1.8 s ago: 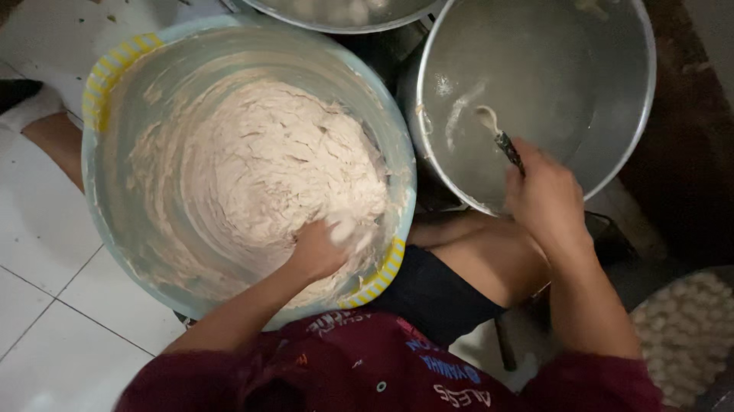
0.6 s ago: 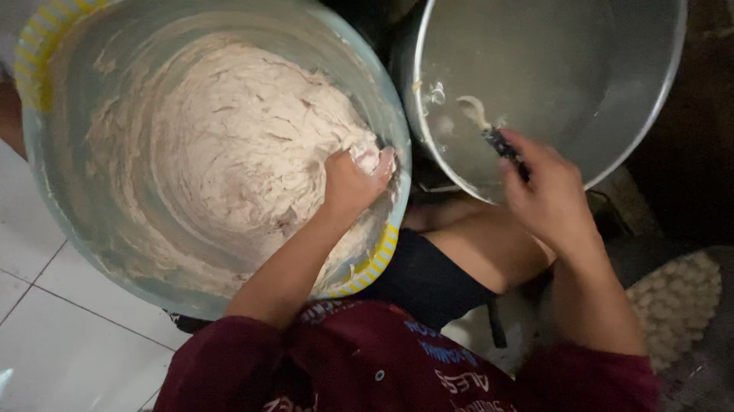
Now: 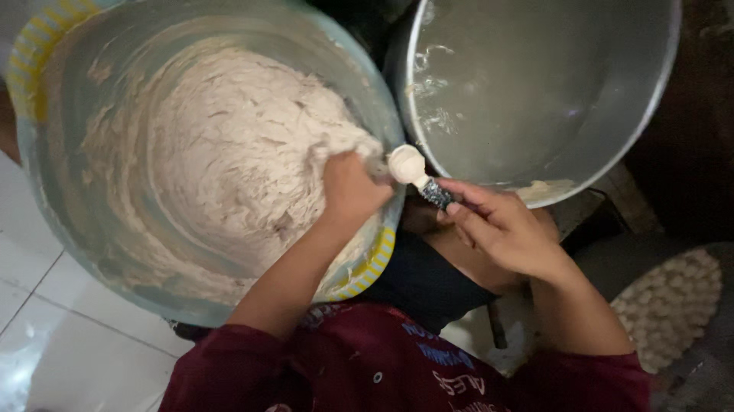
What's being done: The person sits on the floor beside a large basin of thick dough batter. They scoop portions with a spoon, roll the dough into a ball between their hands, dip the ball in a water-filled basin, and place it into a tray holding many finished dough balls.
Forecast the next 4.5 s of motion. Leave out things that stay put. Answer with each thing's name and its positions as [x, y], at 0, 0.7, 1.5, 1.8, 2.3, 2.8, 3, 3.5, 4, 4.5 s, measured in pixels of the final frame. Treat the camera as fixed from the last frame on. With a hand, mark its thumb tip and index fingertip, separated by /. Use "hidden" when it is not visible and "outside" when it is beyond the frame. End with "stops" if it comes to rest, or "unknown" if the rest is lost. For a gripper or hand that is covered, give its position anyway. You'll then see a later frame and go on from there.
white scoop spoon with black handle: [427, 187] [428, 187] [480, 124] [442, 178] [453, 167] [432, 184] [420, 195] [463, 133] [439, 186] [452, 171]
left hand: [391, 165]/[375, 168] [405, 177]/[388, 175] [386, 156]/[377, 158] [406, 174]/[394, 171] [385, 162]/[364, 163] [402, 179]/[389, 168] [404, 181]/[393, 170] [367, 163]/[344, 155] [407, 175]/[387, 164] [388, 162]/[372, 164]
right hand: [453, 211]/[437, 182] [453, 218]/[445, 180] [491, 144]/[491, 113] [465, 208]/[454, 181] [473, 202]/[464, 163] [461, 217]/[453, 179] [444, 219]/[429, 187] [478, 160]/[474, 126] [463, 214]/[452, 186] [473, 201]/[462, 163]

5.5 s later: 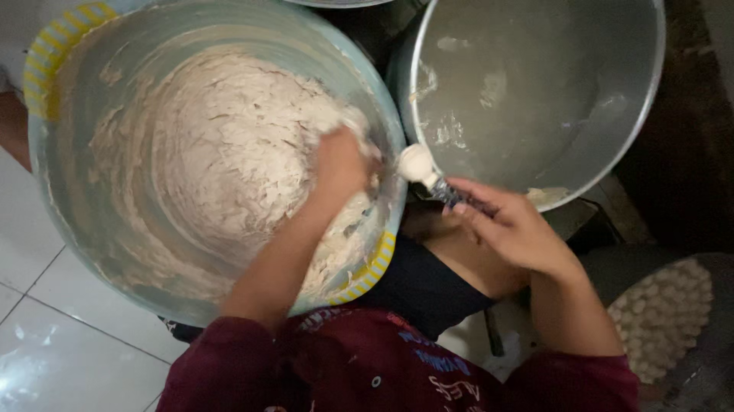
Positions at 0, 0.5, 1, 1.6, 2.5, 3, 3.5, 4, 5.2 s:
white scoop spoon with black handle: [437, 187] [485, 133] [415, 174] [443, 172] [462, 125] [458, 164] [448, 163] [434, 180] [493, 124]
left hand: [375, 153]/[366, 146] [359, 153]/[346, 165] [336, 126]/[313, 127] [388, 167]/[380, 167] [338, 151]/[302, 148] [399, 160]/[386, 165] [382, 167]/[363, 160] [403, 174]/[385, 170] [400, 150]/[394, 158]
right hand: [461, 212]/[446, 179] [500, 168]/[499, 130] [465, 258]/[451, 162] [465, 207]/[460, 170] [474, 159]/[468, 128] [480, 196]/[471, 169] [466, 194]/[455, 165] [456, 209]/[452, 172] [495, 159]/[499, 137]

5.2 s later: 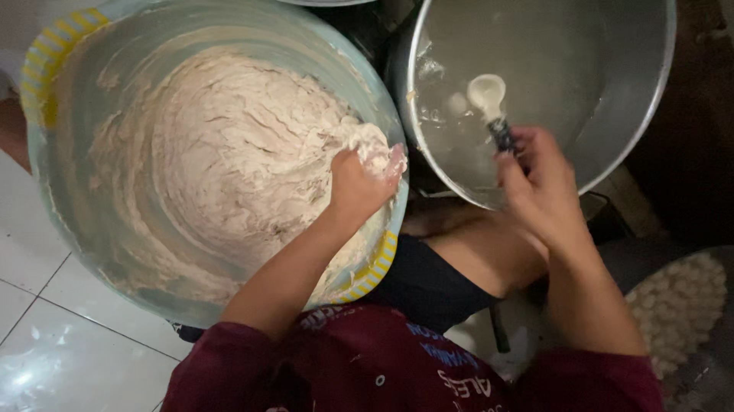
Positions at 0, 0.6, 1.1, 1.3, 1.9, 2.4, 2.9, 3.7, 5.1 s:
white scoop spoon with black handle: [495, 122] [436, 182] [469, 164] [428, 187] [491, 141] [428, 197] [470, 124] [430, 190] [481, 149]
left hand: [401, 151]/[395, 159] [389, 158]/[373, 154] [404, 158]/[389, 159] [415, 174]/[404, 166] [395, 162]/[386, 164] [416, 181]/[404, 167] [383, 162]/[364, 158] [409, 172]/[396, 168] [391, 180]/[384, 177]
right hand: [498, 158]/[502, 136] [460, 206]/[443, 176] [484, 193]/[480, 157] [448, 219]/[441, 181] [495, 170]/[499, 132] [446, 222]/[431, 189] [481, 152]/[483, 117] [459, 215]/[440, 185] [498, 174]/[496, 140]

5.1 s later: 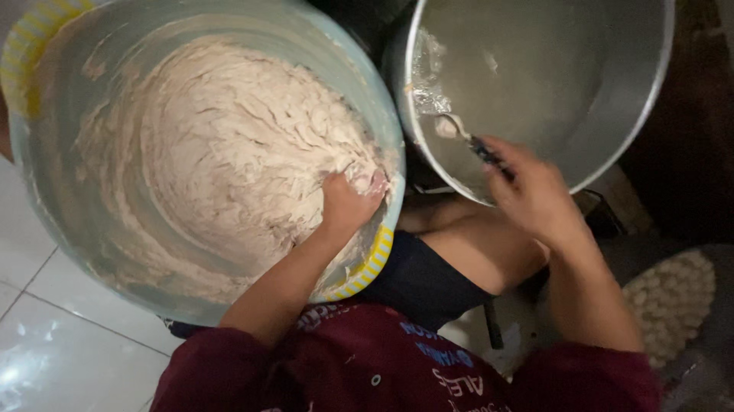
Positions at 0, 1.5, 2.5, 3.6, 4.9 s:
white scoop spoon with black handle: [473, 143] [497, 122] [465, 159] [438, 180] [482, 147]
left hand: [383, 175]/[376, 172] [401, 156]/[391, 160] [397, 158]/[385, 156] [409, 176]/[396, 167] [399, 159]/[389, 163]
right hand: [489, 168]/[488, 135] [502, 161]/[498, 138] [480, 188]/[472, 152] [459, 208]/[454, 170] [487, 182]/[491, 157]

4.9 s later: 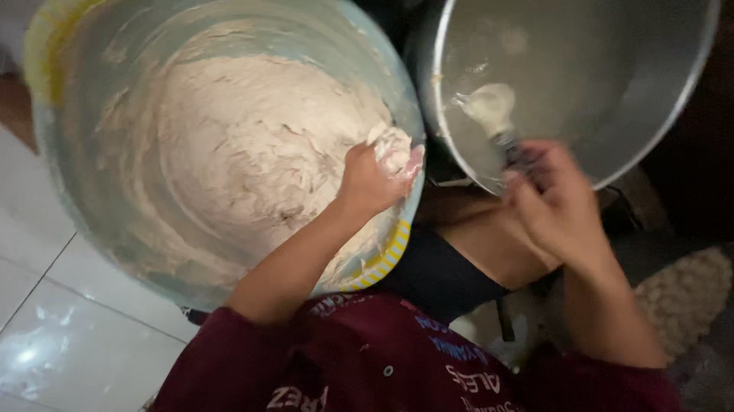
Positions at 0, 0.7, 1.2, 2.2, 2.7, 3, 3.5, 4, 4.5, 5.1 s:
white scoop spoon with black handle: [505, 140] [474, 161] [459, 176] [459, 180] [440, 182] [432, 184] [520, 114] [455, 185] [475, 162] [456, 180]
mass of thick pale dough: [264, 149] [262, 145] [264, 146] [265, 142] [264, 153] [283, 154] [286, 141] stops
left hand: [419, 151]/[408, 154] [405, 151]/[390, 149] [427, 167]/[412, 160] [427, 169]/[411, 158] [352, 113]/[326, 107] [195, 137]/[185, 162] [330, 227]/[345, 205] [421, 172]/[402, 164] [403, 154]/[377, 158] [431, 174]/[419, 165]
right hand: [510, 176]/[514, 150] [491, 194]/[482, 156] [481, 209]/[478, 169] [484, 213]/[479, 173] [467, 208]/[449, 181] [450, 212]/[437, 175] [530, 145]/[536, 114] [482, 213]/[473, 184] [496, 197]/[486, 158] [472, 211]/[473, 170]

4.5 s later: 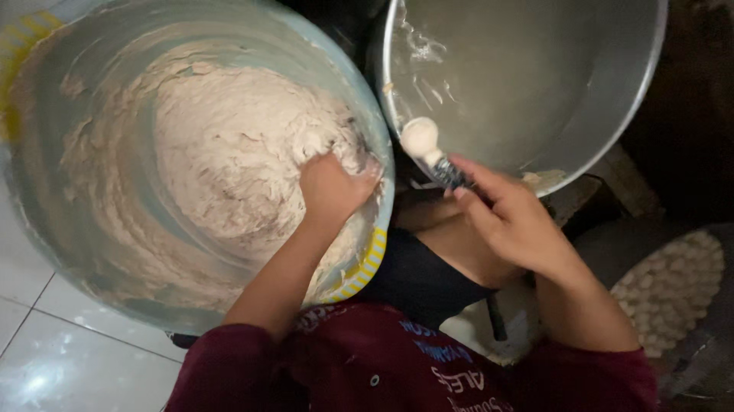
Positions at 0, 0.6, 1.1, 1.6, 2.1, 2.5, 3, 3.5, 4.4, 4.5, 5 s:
white scoop spoon with black handle: [439, 165] [421, 185] [457, 152] [421, 184] [422, 175] [454, 93] [438, 154] [448, 143] [423, 173] [442, 157] [431, 176]
left hand: [374, 160]/[349, 166] [401, 179]/[388, 171] [371, 161]/[357, 160] [396, 180]/[382, 171] [351, 148]/[323, 147] [376, 161]/[353, 158] [395, 148]/[379, 153] [375, 150]/[344, 155] [384, 167]/[376, 159] [374, 162]/[346, 169] [386, 168]/[372, 169]
right hand: [463, 198]/[450, 160] [439, 215]/[436, 173] [472, 184]/[470, 143] [441, 219]/[435, 174] [446, 201]/[428, 169] [465, 123]/[470, 90] [462, 186]/[454, 161] [471, 175]/[458, 143] [449, 199]/[433, 173] [462, 185]/[449, 151] [449, 204]/[445, 165]

